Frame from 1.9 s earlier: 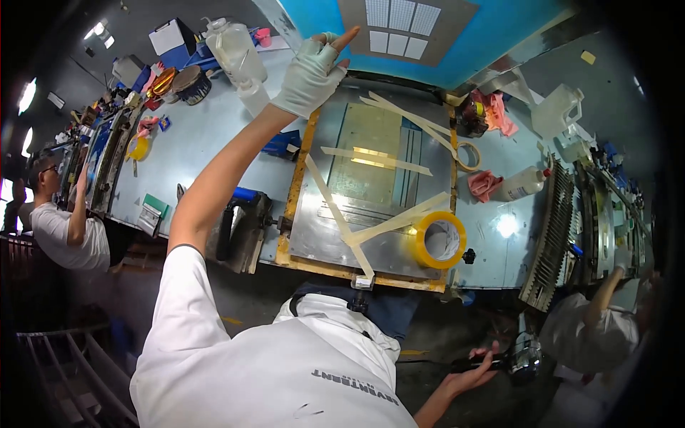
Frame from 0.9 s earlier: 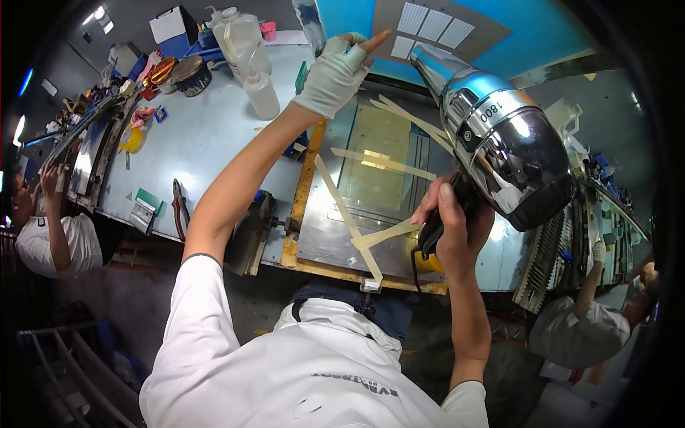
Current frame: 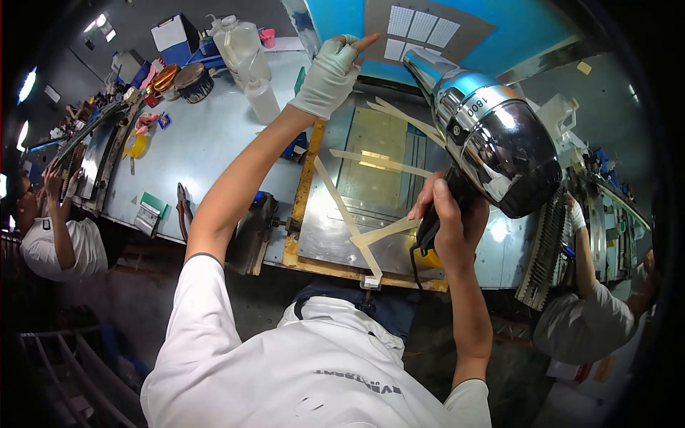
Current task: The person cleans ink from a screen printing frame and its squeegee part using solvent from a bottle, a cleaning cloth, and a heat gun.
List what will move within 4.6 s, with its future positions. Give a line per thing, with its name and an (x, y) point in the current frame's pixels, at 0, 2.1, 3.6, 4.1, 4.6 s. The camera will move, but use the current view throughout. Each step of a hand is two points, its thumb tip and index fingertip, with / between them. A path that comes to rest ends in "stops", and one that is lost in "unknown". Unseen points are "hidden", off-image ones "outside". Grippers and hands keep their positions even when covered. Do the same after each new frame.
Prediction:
chrome heat gun: (487, 135) (506, 130) (514, 117) (521, 116) (570, 260)
strip of clear tape: hidden hidden (431, 79) (443, 87) (456, 199)
left hand: (352, 61)/(376, 39) (381, 48)/(388, 51) (427, 89)/(432, 95) (439, 115)/(440, 123) (451, 218)/(448, 227)
right hand: (438, 181)/(429, 192) (461, 167)/(446, 168) (478, 143)/(472, 131) (483, 141)/(466, 143) (542, 292)/(528, 277)

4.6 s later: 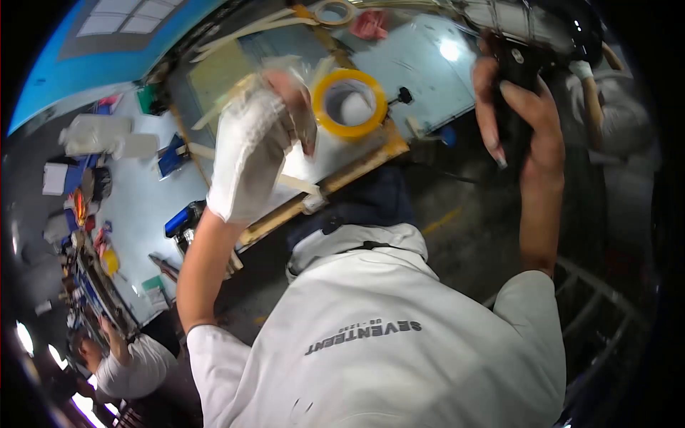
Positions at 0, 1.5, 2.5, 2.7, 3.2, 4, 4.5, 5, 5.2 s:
blue screen printing frame: (107, 32) (107, 32) (107, 32) hidden (269, 94) (297, 105) stops
yellow tape roll: (349, 104) (349, 104) (443, 48) (437, 44) (422, 43) stops
right hand: (518, 96)/(482, 85) (425, 166)/(417, 142) (444, 69)/(452, 46) (437, 41)/(439, 21) outside outside outside outside outside

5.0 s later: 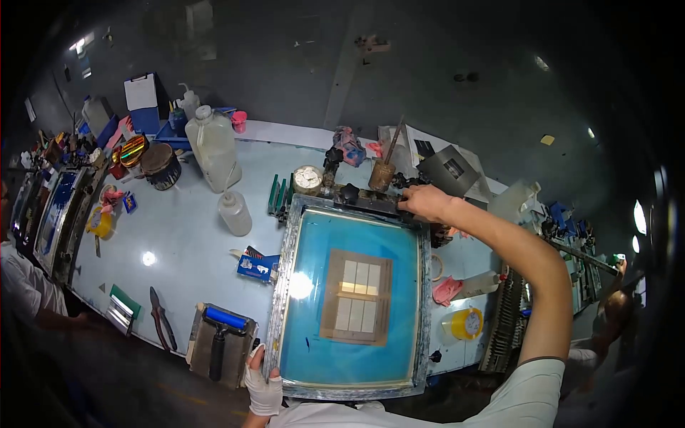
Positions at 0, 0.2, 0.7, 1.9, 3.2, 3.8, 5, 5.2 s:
blue screen printing frame: (356, 297) (356, 298) (356, 298) (360, 296) (365, 296) (380, 265) (386, 276) (385, 310)
black clamp knob: (349, 194) (349, 194) (349, 194) (346, 190) (348, 178) hidden hidden hidden
left hand: (279, 369)/(260, 348) (279, 369)/(261, 349) (278, 367)/(260, 348) (281, 367)/(264, 347) (269, 361)/(254, 344) (222, 314)/(267, 309) (220, 279)/(249, 272) (235, 264)/(268, 261)
right hand: (409, 213)/(404, 205) (406, 214)/(402, 208) (396, 223)/(388, 221) (340, 188)/(350, 193) (327, 186)/(334, 185) (465, 250)/(452, 257) (478, 395)/(472, 381) (527, 294)/(508, 281)

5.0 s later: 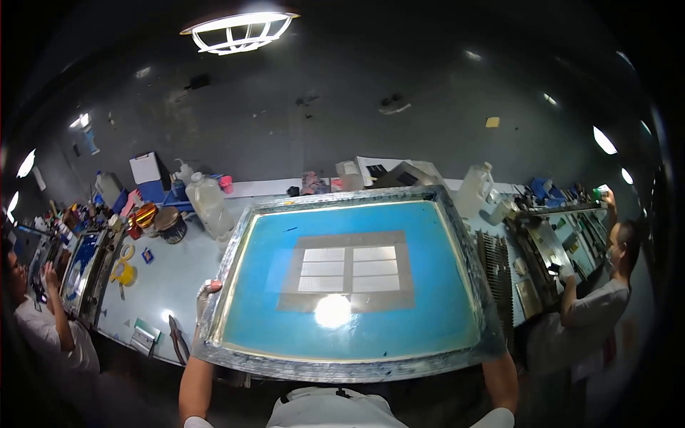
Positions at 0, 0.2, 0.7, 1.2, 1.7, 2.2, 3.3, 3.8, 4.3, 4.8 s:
blue screen printing frame: (348, 273) (353, 299) (371, 287) (358, 288) (341, 259) (340, 255) (334, 303) stops
black clamp knob: hidden hidden hidden (307, 200) (307, 200) (307, 200) (318, 216) stops
left hand: (217, 282)/(238, 277) (227, 271)/(251, 268) (240, 260)/(273, 252) (278, 242)/(294, 246) (265, 222)/(280, 227) (254, 226)/(268, 229) (334, 238)/(323, 225) stops
right hand: (472, 366)/(463, 355) (478, 253)/(458, 249) (499, 297)/(482, 287) (472, 351)/(440, 338) (468, 295)/(423, 297) (461, 288)/(421, 297) (359, 219)/(352, 204) (349, 211)/(366, 209) (353, 223)/(366, 213) (355, 224)/(364, 212)

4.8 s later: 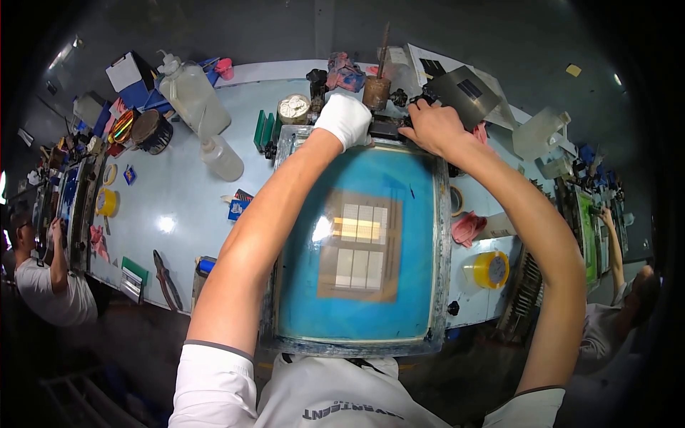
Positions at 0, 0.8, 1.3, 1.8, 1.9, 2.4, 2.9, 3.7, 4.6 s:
black clamp knob: (347, 114) (349, 115) hidden hidden hidden (343, 101) (338, 100) (329, 97) (326, 106)
left hand: (370, 143)/(355, 124) (372, 142)/(355, 123) (373, 128)/(363, 114) (369, 123)/(350, 114) (356, 108)/(342, 103) (372, 116)/(365, 109) (388, 113)/(373, 108) (338, 121)/(333, 110) (337, 108)/(330, 107)
right hand: (405, 132)/(418, 117) (403, 128)/(414, 117) (409, 119)/(421, 121) (409, 119)/(411, 114) (407, 116)/(409, 110) (407, 121)/(408, 118) (407, 120)/(408, 118) (408, 123)/(410, 121) (456, 192)/(463, 174)

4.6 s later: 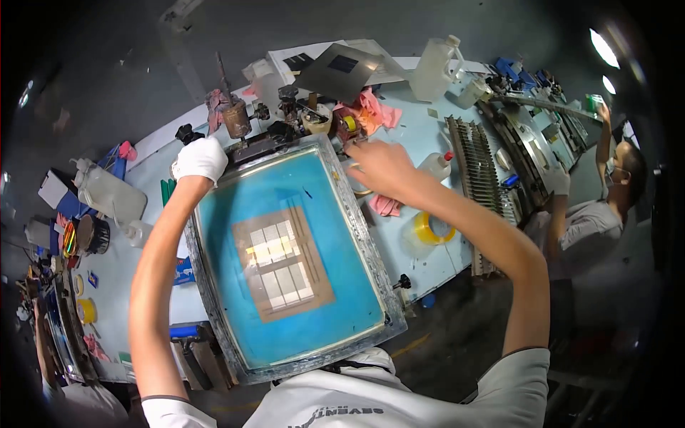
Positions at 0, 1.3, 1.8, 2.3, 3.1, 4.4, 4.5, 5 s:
pink cleaning cloth: (385, 204) (217, 309) (165, 311) (169, 292) (156, 308) (158, 303) (159, 300) (152, 304)
metal squeegee with green blade: (135, 368) (135, 368) (142, 362) (138, 353) (124, 369) stops
left hand: (215, 151)/(212, 153) (175, 362)/(164, 346) (143, 374)/(137, 379) (138, 362)/(133, 366) (140, 342)/(128, 335) (157, 310)/(152, 303) (157, 306)/(153, 301) (149, 310)/(143, 304)
right hand: (350, 172)/(350, 151) (221, 281)/(216, 281) (164, 291)/(163, 295) (156, 273)/(161, 263) (140, 277)/(142, 277) (128, 297)/(133, 295) (130, 290)/(136, 288) (142, 289)/(141, 276)

